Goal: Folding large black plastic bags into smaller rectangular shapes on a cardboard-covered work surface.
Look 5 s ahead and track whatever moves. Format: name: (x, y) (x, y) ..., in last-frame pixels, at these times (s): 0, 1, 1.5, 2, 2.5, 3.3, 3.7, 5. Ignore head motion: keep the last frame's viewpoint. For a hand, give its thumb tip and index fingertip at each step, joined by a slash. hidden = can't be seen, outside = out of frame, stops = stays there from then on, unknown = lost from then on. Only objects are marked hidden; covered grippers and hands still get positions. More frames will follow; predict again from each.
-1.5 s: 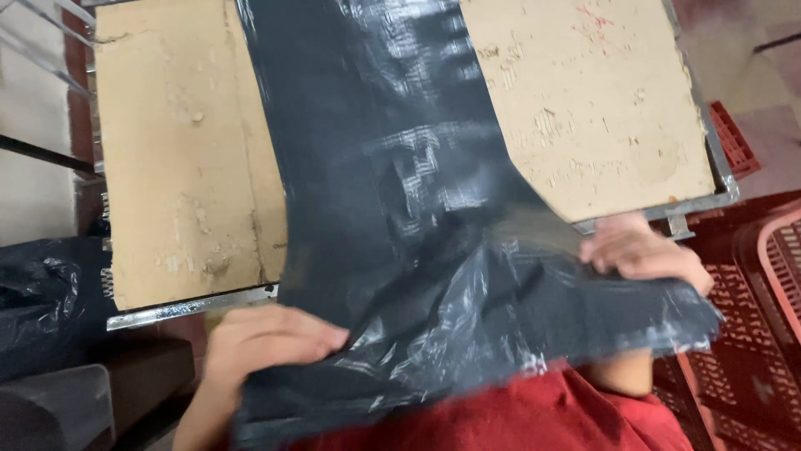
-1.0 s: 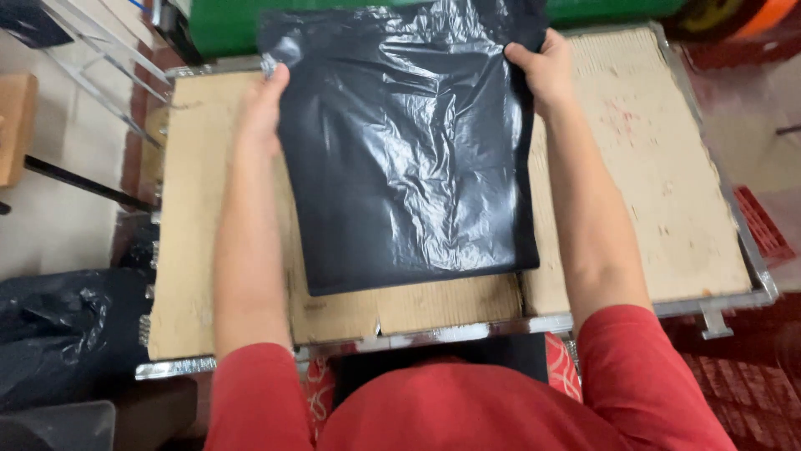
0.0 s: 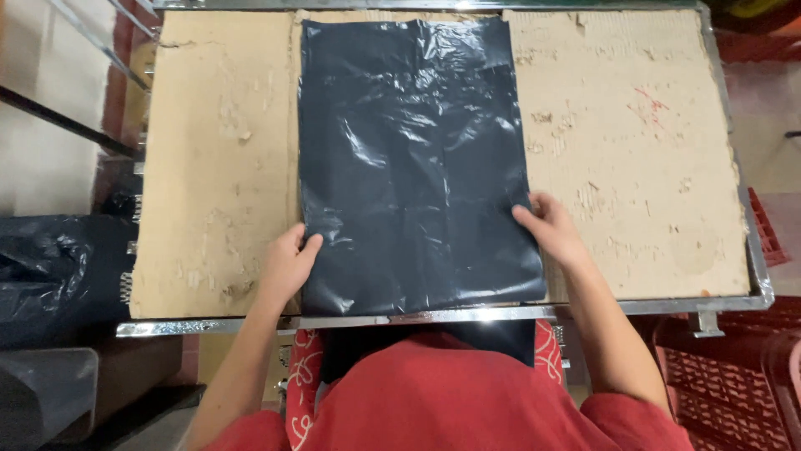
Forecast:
black plastic bag: (416, 167) (415, 161) (423, 171) (416, 212) (419, 214) (426, 212) (435, 257) (482, 235)
left hand: (318, 239)/(314, 242) (449, 193)/(442, 145) (338, 119)/(390, 117) (320, 171)/(321, 158) (429, 183)/(421, 152) (357, 295)/(354, 268) (431, 320)/(417, 316) (443, 235)/(446, 227)
right hand: (512, 211)/(526, 204) (463, 62)/(480, 5) (487, 87)/(488, 81) (506, 248)/(490, 244) (422, 190)/(416, 159) (431, 269)/(437, 229) (418, 345)/(414, 317) (527, 291)/(527, 283)

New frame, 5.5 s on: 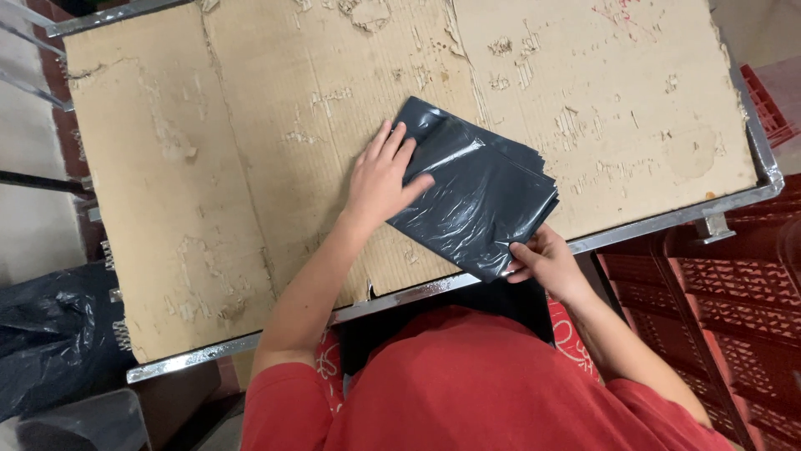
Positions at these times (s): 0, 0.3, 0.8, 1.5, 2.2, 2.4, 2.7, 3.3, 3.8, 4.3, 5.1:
black plastic bag: (468, 188) (465, 177) (516, 189) outside outside outside hidden hidden hidden hidden hidden
left hand: (428, 179)/(411, 145) (403, 148)/(389, 136) (539, 153)/(534, 136) (577, 217)/(581, 212) (459, 179)/(458, 170) (438, 186)/(436, 173) (362, 215)/(354, 198) (339, 237)/(308, 218) (333, 230)/(302, 213) (308, 267)/(301, 253) outside
right hand: (513, 246)/(514, 236) (519, 222)/(527, 216) (571, 175)/(562, 153) outside outside (755, 149)/(761, 151) (496, 151)/(472, 151) (417, 200)/(393, 168) (413, 201)/(390, 174) (350, 305)/(318, 281) (307, 331)/(269, 362)

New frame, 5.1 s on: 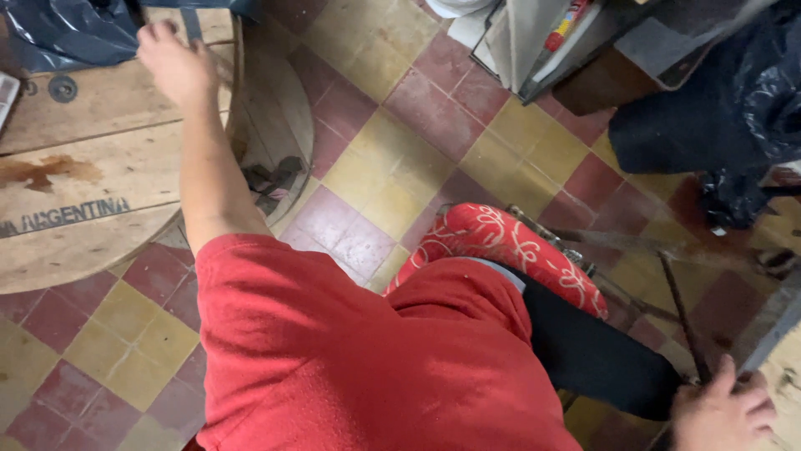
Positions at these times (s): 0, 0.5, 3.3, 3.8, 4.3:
black plastic bag: (73, 30) outside hidden hidden outside
left hand: (198, 42)/(173, 28) (167, 32)/(155, 26) unknown
right hand: (698, 392)/(728, 360) (376, 208)/(366, 178) unknown

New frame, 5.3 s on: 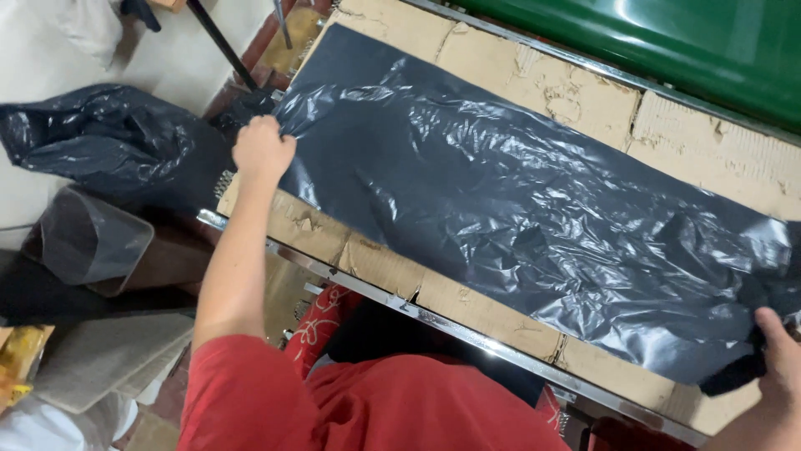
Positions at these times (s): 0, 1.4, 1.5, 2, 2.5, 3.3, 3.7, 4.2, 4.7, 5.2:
black plastic bag: (513, 207) (526, 227) (535, 229) (512, 219) (506, 218) (385, 118) (371, 152) (420, 137) (530, 206) (517, 204)
left hand: (283, 139)/(276, 135) (463, 205)/(451, 165) (466, 206)/(453, 166) (464, 224)/(458, 181) (557, 377)/(587, 319) (296, 120)/(280, 122) (303, 166)/(290, 176) (355, 148)/(345, 139) (456, 145)/(436, 140) (411, 260)/(412, 266)
right hand: (762, 306)/(770, 294) (773, 398)/(772, 395) outside (760, 398)/(745, 393) (751, 354)/(757, 334) (581, 182)/(596, 165) (529, 109)/(512, 92) (575, 135)/(580, 158) (616, 334)/(616, 354) (598, 317)/(589, 318)

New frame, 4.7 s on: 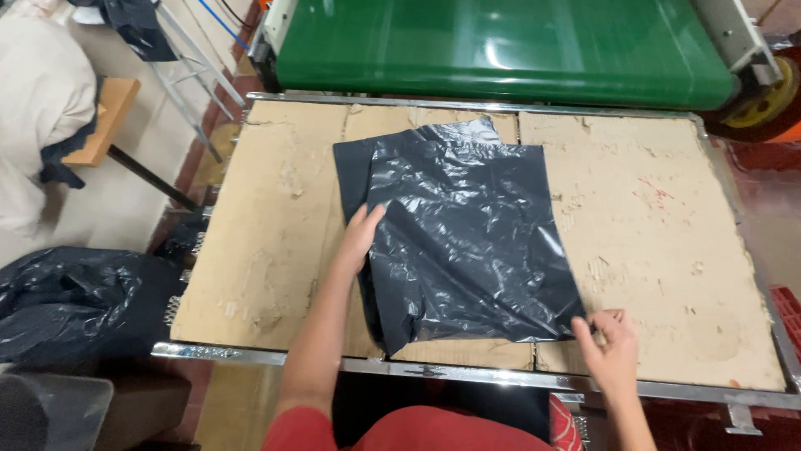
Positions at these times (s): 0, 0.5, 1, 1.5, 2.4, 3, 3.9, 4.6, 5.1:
black plastic bag: (461, 236) (448, 238) (439, 247) (428, 254) (428, 253) (435, 255) (424, 273) (424, 268) (421, 261)
left hand: (380, 206)/(364, 206) (372, 321)/(376, 326) (326, 322)/(331, 326) (323, 382)/(320, 349) (339, 203)/(322, 183) (438, 211)/(430, 187) (391, 207)/(384, 185) (343, 194)/(340, 189) (327, 234)/(336, 234)
right hand: (575, 322)/(584, 340) (555, 312)/(548, 316) (558, 335)/(552, 335) (541, 338)/(542, 340) (505, 185)/(523, 158) (481, 160)/(477, 138) (441, 207)/(430, 191) (495, 190)/(496, 183) (510, 233)/(501, 233)

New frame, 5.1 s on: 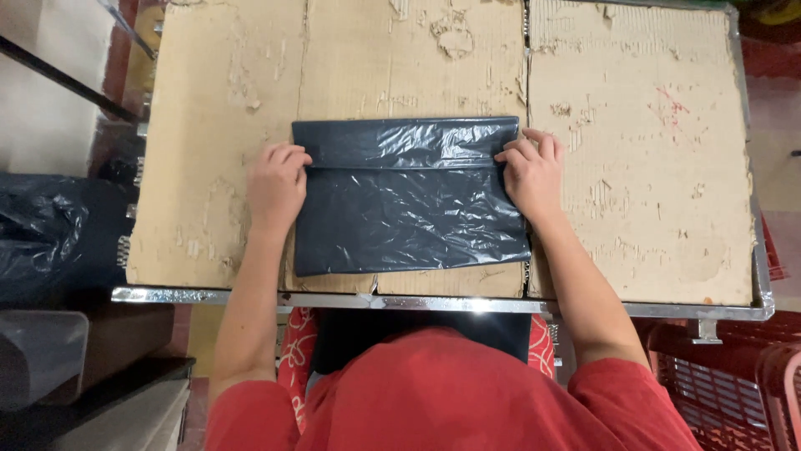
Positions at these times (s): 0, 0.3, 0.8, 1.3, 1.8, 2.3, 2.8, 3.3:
black plastic bag: (409, 195) (409, 198) (404, 203) (410, 175) stops
left hand: (298, 166)/(308, 165) (415, 185)/(418, 152) (333, 152)/(327, 130) (298, 151)/(300, 152) (409, 180)/(403, 143) (310, 152)/(319, 140) (300, 204)/(311, 189) (380, 162)/(362, 126)
right hand: (510, 161)/(500, 162) (401, 177)/(407, 139) (474, 147)/(478, 118) (510, 154)/(510, 151) (398, 180)/(407, 144) (494, 144)/(485, 126) (483, 205)/(481, 189) (424, 191)/(442, 143)

